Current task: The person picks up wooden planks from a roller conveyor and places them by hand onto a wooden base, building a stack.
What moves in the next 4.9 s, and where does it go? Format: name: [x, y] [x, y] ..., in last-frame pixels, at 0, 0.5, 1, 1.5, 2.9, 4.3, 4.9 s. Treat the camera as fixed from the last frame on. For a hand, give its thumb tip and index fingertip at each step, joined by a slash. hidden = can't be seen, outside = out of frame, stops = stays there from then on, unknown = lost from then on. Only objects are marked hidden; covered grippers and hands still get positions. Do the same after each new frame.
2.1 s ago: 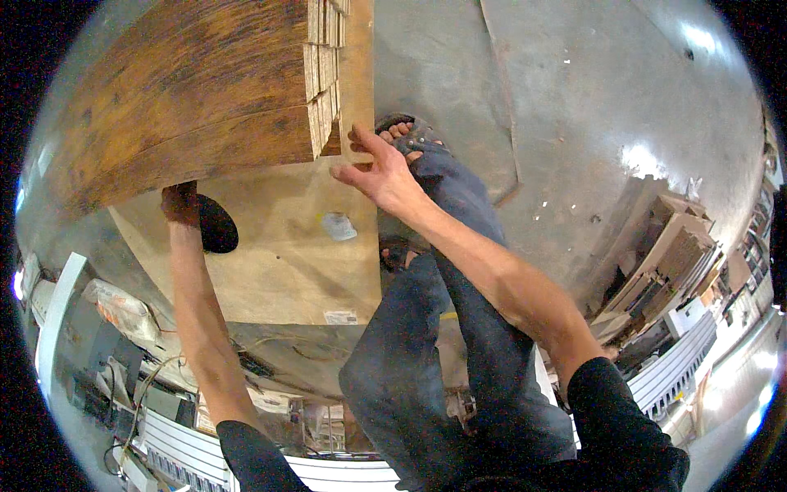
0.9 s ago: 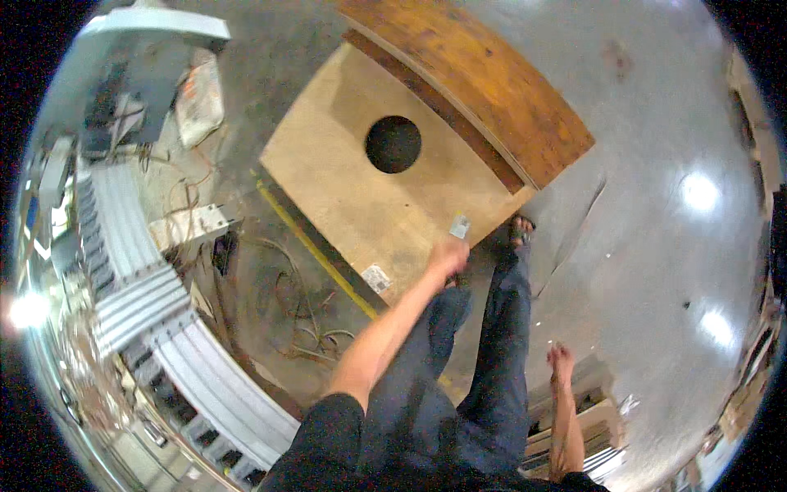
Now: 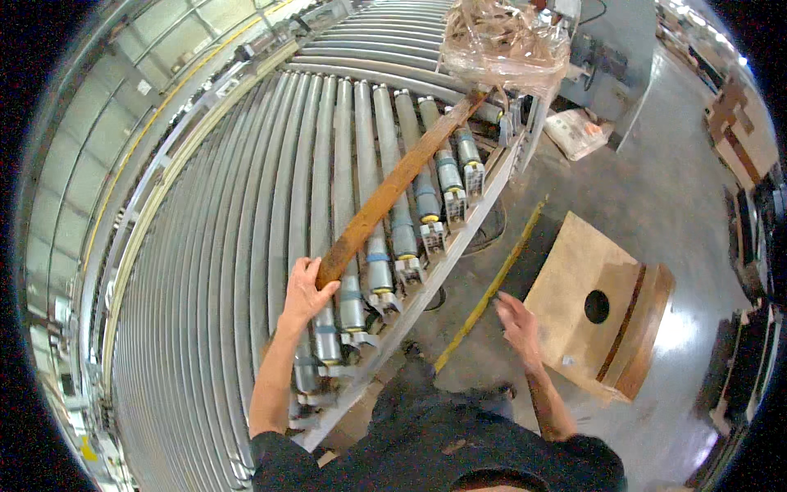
long brown wooden plank: [391, 188] [349, 269] [333, 274] [334, 261] [321, 278] [313, 247] [311, 234]
long brown wooden plank: hidden [476, 103] [476, 103] [409, 131] [311, 263] hidden hidden
long brown wooden plank: hidden hidden hidden hidden hidden [469, 110] [376, 186]
left hand: [340, 284]/[320, 257] [281, 321]/[294, 323] [260, 334]/[252, 304] [286, 289]/[269, 249] [254, 348]/[245, 324] [245, 326]/[233, 316] [285, 299]/[282, 271]
right hand: [503, 312]/[504, 299] [352, 255]/[335, 239] [467, 122]/[440, 113] [391, 166]/[371, 154] [357, 229]/[344, 220] [468, 133]/[443, 121] [298, 288]/[295, 283]

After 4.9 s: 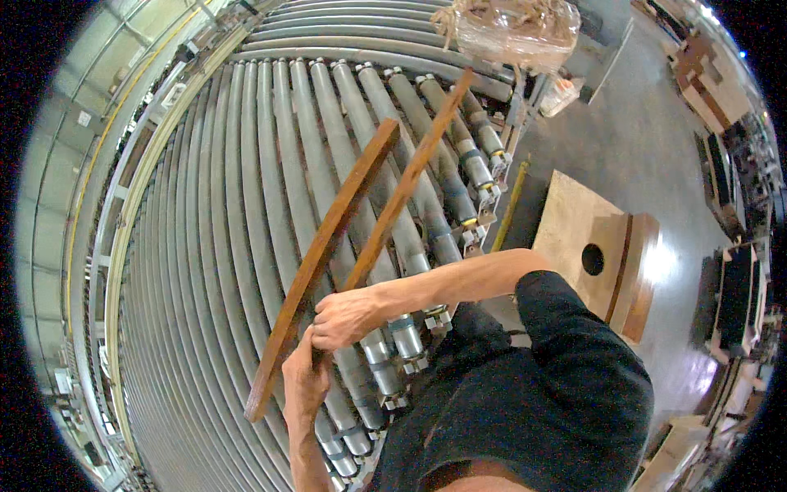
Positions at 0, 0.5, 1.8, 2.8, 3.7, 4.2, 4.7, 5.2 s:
long brown wooden plank: [320, 252] [320, 252] [318, 285] [325, 246] [323, 247] [324, 254] stops
long brown wooden plank: [401, 197] [340, 287] hidden hidden hidden hidden hidden hidden
long brown wooden plank: hidden hidden hidden hidden [486, 81] [471, 118] [425, 205] [392, 255]
left hand: [330, 353]/[317, 325] [279, 409]/[271, 401] [278, 397]/[245, 398] [296, 348]/[271, 343] [298, 350]/[264, 327] [410, 259]/[383, 217] [355, 372]/[348, 352] [336, 357]/[327, 357]
right hand: [337, 335]/[332, 330] [418, 181]/[412, 167] [406, 110]/[396, 108] [387, 119]/[380, 125] [465, 118]/[442, 104] [441, 200]/[423, 191] [444, 181]/[430, 175] [398, 250]/[394, 231]

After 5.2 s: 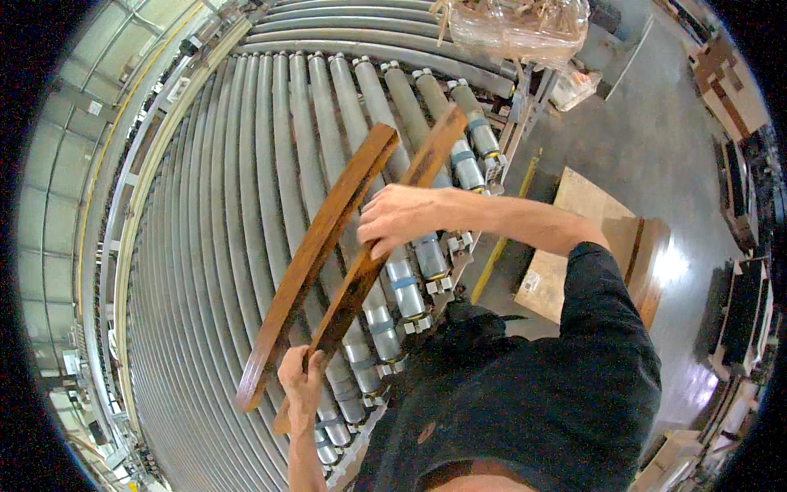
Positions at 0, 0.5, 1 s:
long brown wooden plank: [368, 262] [347, 270] [320, 261]
left hand: [318, 353]/[310, 352] [295, 378]/[286, 377] [271, 360]/[242, 354]
right hand: [380, 254]/[376, 235] [425, 143]/[426, 150] [406, 136]/[405, 125]

